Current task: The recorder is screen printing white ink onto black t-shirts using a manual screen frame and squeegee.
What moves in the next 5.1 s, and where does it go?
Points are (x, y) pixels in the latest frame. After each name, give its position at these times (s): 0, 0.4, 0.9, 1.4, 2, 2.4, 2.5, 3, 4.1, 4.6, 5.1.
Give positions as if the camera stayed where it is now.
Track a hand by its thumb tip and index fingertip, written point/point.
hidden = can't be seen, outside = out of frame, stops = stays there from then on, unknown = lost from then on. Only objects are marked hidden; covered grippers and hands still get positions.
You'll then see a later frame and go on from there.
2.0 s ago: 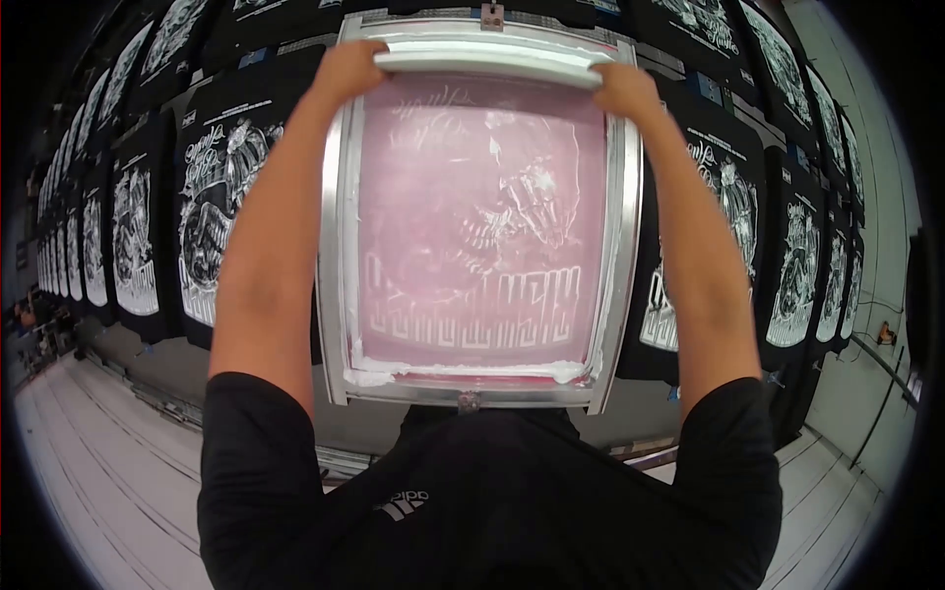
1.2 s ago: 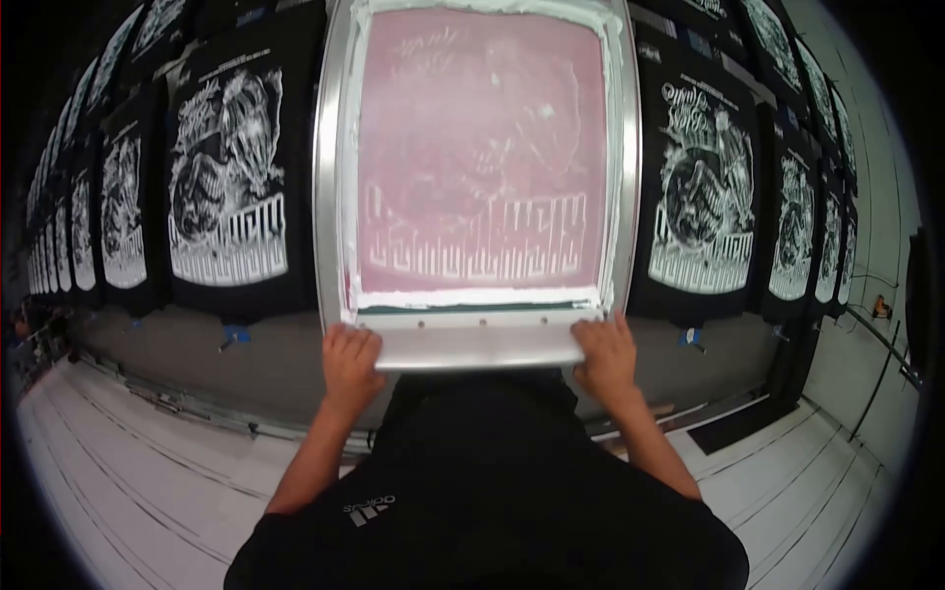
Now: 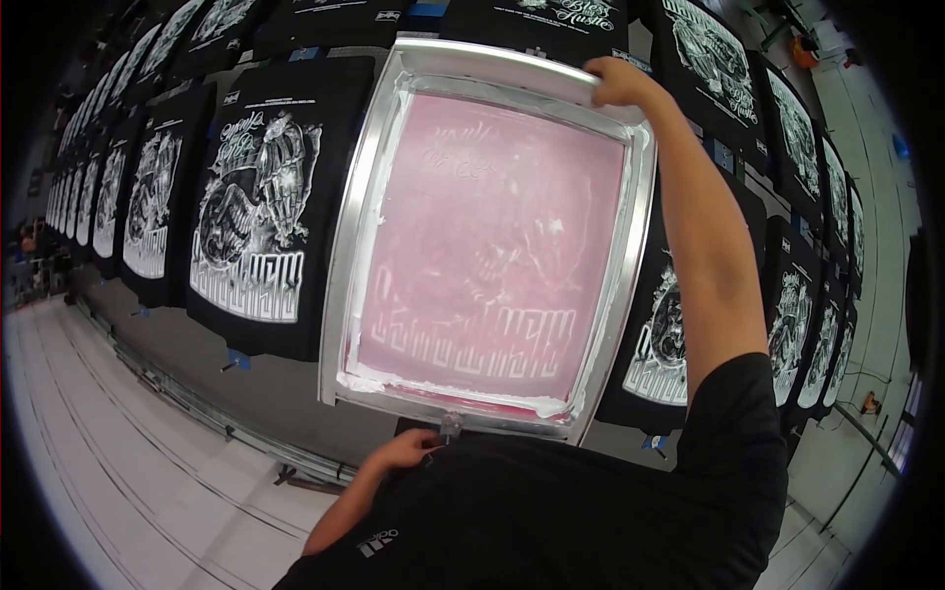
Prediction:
aluminum-handled squeegee: (499, 69) (486, 157) (455, 417) (476, 366) (615, 398) (681, 398) (681, 398) (675, 379) (733, 229) (701, 393) (667, 443)
aluminum screen printing frame with pink mesh: (489, 245) (495, 249) (497, 243) (498, 244) (637, 284) (690, 302) (688, 301) (680, 287) (683, 303) stops
left hand: (443, 447)/(436, 448) (457, 434)/(452, 444) (458, 425)/(446, 429) (323, 342)/(320, 334) (474, 366)/(464, 347) (588, 390)/(577, 375) (583, 391)/(574, 375) (578, 363)/(562, 347) (682, 207)/(686, 193) (632, 395)/(648, 376) (601, 456)/(617, 442)
right hand: (599, 103)/(584, 77) (585, 188)/(563, 164) (511, 444)/(500, 428) (583, 408)/(589, 390) (695, 434)/(702, 421) (739, 421)/(743, 409) (740, 415)/(744, 402) (733, 403)/(736, 389) (770, 262)/(767, 247) (745, 401)/(745, 388) (710, 453)/(709, 440)

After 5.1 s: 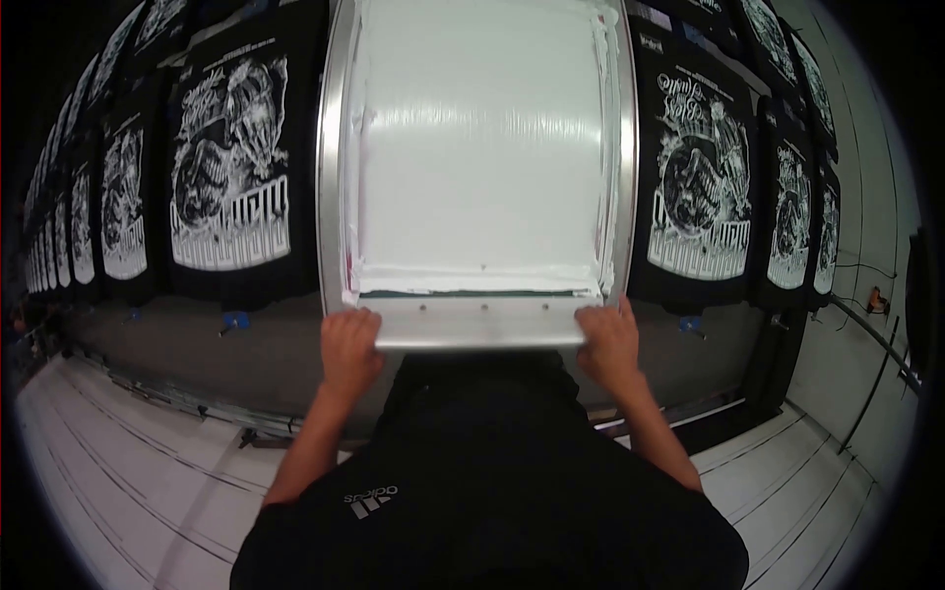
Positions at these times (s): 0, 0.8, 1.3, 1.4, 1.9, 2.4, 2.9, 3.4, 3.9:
aluminum-handled squeegee: (481, 322) (489, 14) (482, 308) (483, 320) (488, 25) (482, 292) (481, 240) outside outside
left hand: (371, 341)/(377, 319) (390, 21)/(382, 7) (367, 326)/(377, 304) (373, 342)/(382, 320) (386, 27)/(392, 10) (355, 301)/(363, 281) (369, 258)/(376, 235) (393, 6)/outside (469, 357)/(454, 370)
right hand: (592, 340)/(582, 317) (605, 37)/(590, 23) (596, 326)/(584, 300) (585, 345)/(577, 315) (591, 53)/(582, 34) (608, 303)/(592, 277) (592, 271)/(582, 242) (593, 23)/(581, 8) outside

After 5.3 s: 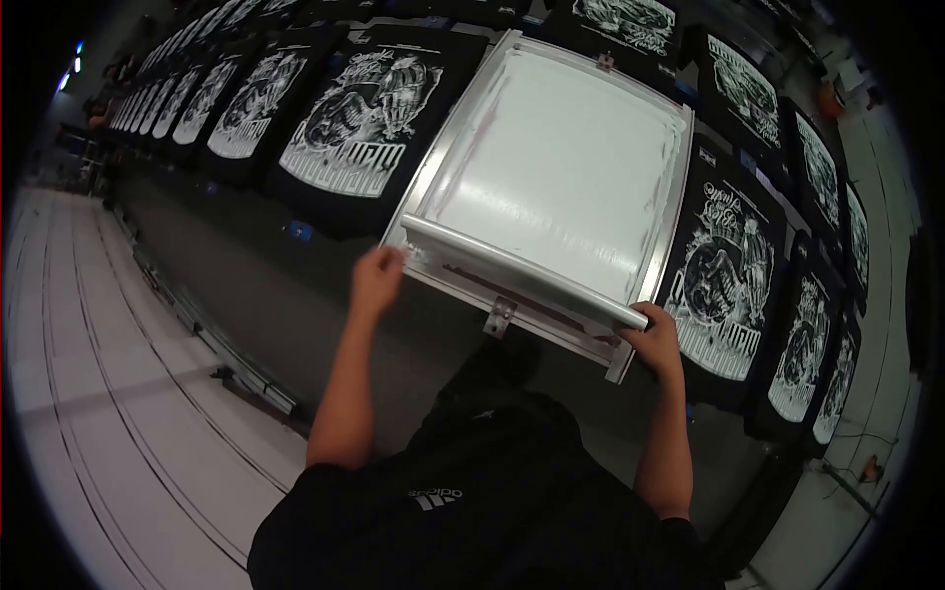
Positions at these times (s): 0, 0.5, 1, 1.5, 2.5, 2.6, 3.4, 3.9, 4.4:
aluminum-handled squeegee: (520, 274) (579, 298) (701, 360) (704, 341) (694, 355) (695, 353) (703, 395) (711, 389) (696, 355)
aluminum screen printing frame with pink mesh: (551, 189) (603, 210) (721, 285) (718, 277) stops
left hand: (406, 252)/(400, 262) (435, 237)/(438, 234) (618, 313)/(607, 302) (610, 289)/(606, 283) (761, 562)/(766, 556) (761, 573)/(768, 567) (784, 404)/(768, 406) (831, 501)/(819, 503) (812, 580)/(813, 579)
right hand: (622, 332)/(629, 314) (674, 345)/(680, 330) (761, 398)/(764, 385) (759, 377)/(761, 364) (758, 395)/(760, 386) (760, 394)/(763, 384) (764, 414)/(771, 401) (765, 412)/(771, 400) (755, 402)/(763, 391)

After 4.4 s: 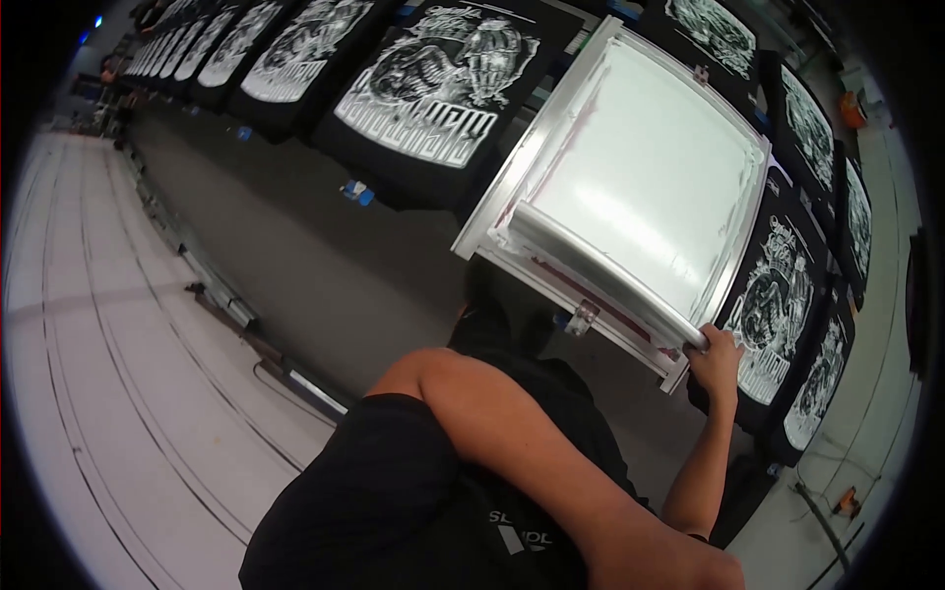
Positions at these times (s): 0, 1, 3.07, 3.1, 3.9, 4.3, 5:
aluminum-handled squeegee: (605, 276) (607, 293) (677, 122) (680, 119) (590, 317) (665, 152) (597, 308)
left hand: outside (519, 238)/(523, 221) (609, 86)/(615, 77) (617, 76)/(621, 67) (491, 280)/(513, 264) (588, 110)/(601, 99) (502, 265)/(523, 251)
right hand: (688, 354)/(700, 342) (677, 356)/(678, 341) (736, 189)/(734, 171) (739, 176)/(737, 159) (655, 387)/(659, 357) (727, 218)/(726, 196) (670, 375)/(668, 350)

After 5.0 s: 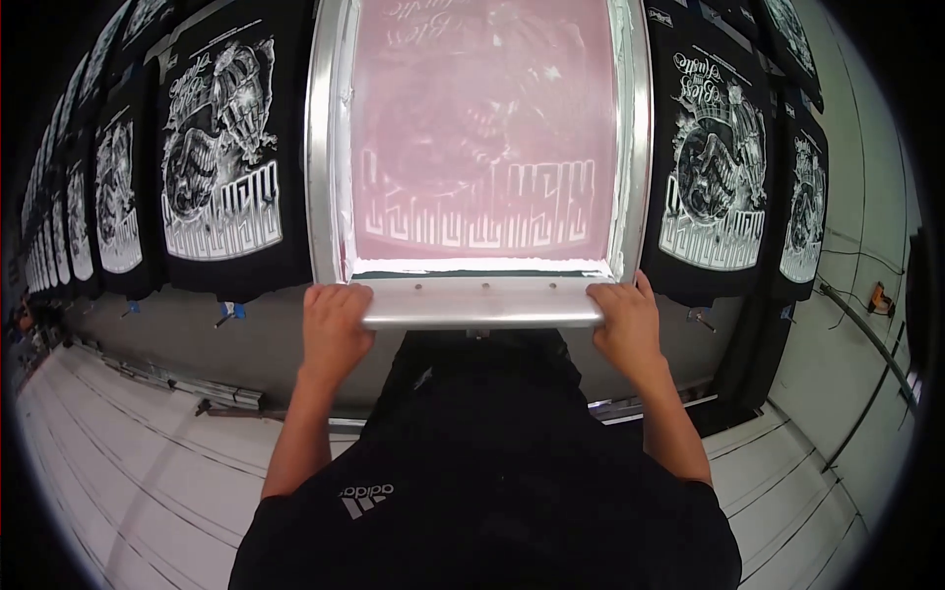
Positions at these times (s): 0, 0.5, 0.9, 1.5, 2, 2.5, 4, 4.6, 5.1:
aluminum-handled squeegee: (481, 301) (483, 142) outside outside (441, 106) (476, 310) (706, 249) (701, 241) (731, 281)
aluminum screen printing frame with pink mesh: (481, 125) (481, 125) (481, 125) (481, 121) (472, 120) (479, 120) (710, 169) stops
left hand: (363, 317)/(370, 294) (356, 159)/(365, 133) outside (477, 344)/(472, 357) (480, 331)/(476, 336) (471, 331)/(457, 320) (604, 235)/(585, 219) (603, 227)/(585, 211) (681, 277)/(687, 266)
right hand: (607, 319)/(594, 293) (613, 177)/(597, 143) outside outside (564, 121)/(540, 103) (547, 327)/(533, 311) (772, 274)/(773, 258) (764, 269)/(765, 253) (768, 294)/(765, 282)

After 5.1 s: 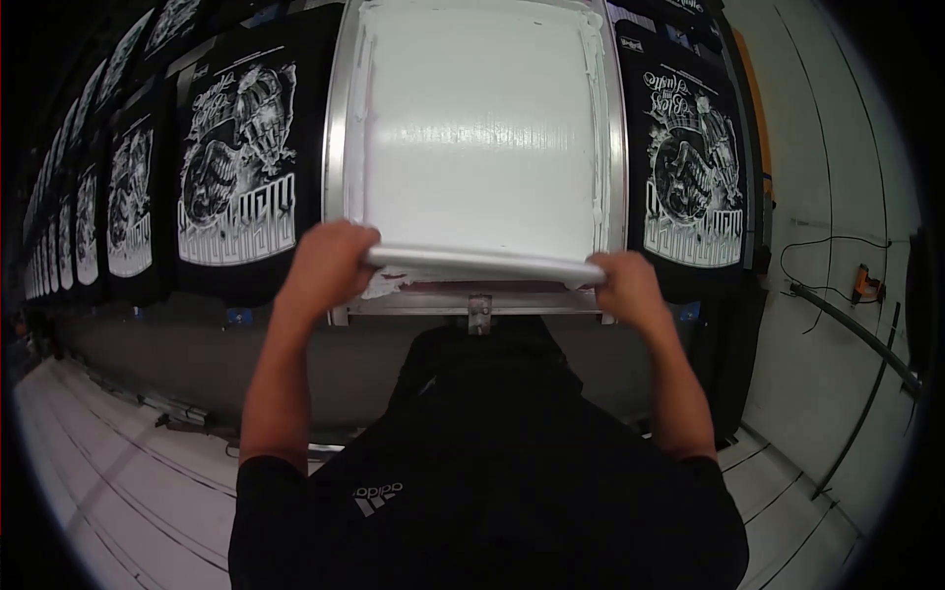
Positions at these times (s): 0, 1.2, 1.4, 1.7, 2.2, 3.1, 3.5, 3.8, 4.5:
aluminum-handled squeegee: (484, 264) (484, 297) (482, 301) (478, 109) (474, 93) (481, 73) (472, 68) (485, 298) (475, 44)
left hand: (366, 263)/(366, 250) (378, 318)/(380, 296) (377, 314)/(382, 290) (369, 130)/(376, 106) (366, 99)/(354, 89) (379, 85)/(384, 65) (371, 74)/(359, 61) (371, 318)/(379, 293) (378, 54)/(382, 38)
right hand: (604, 281)/(594, 265) (597, 311)/(586, 291) (587, 319)/(579, 295) (587, 137)/(575, 112) (603, 113)/(590, 93) (586, 93)/(573, 75) (597, 93)/(580, 73) (594, 311)/(581, 288) (577, 67)/(567, 54)

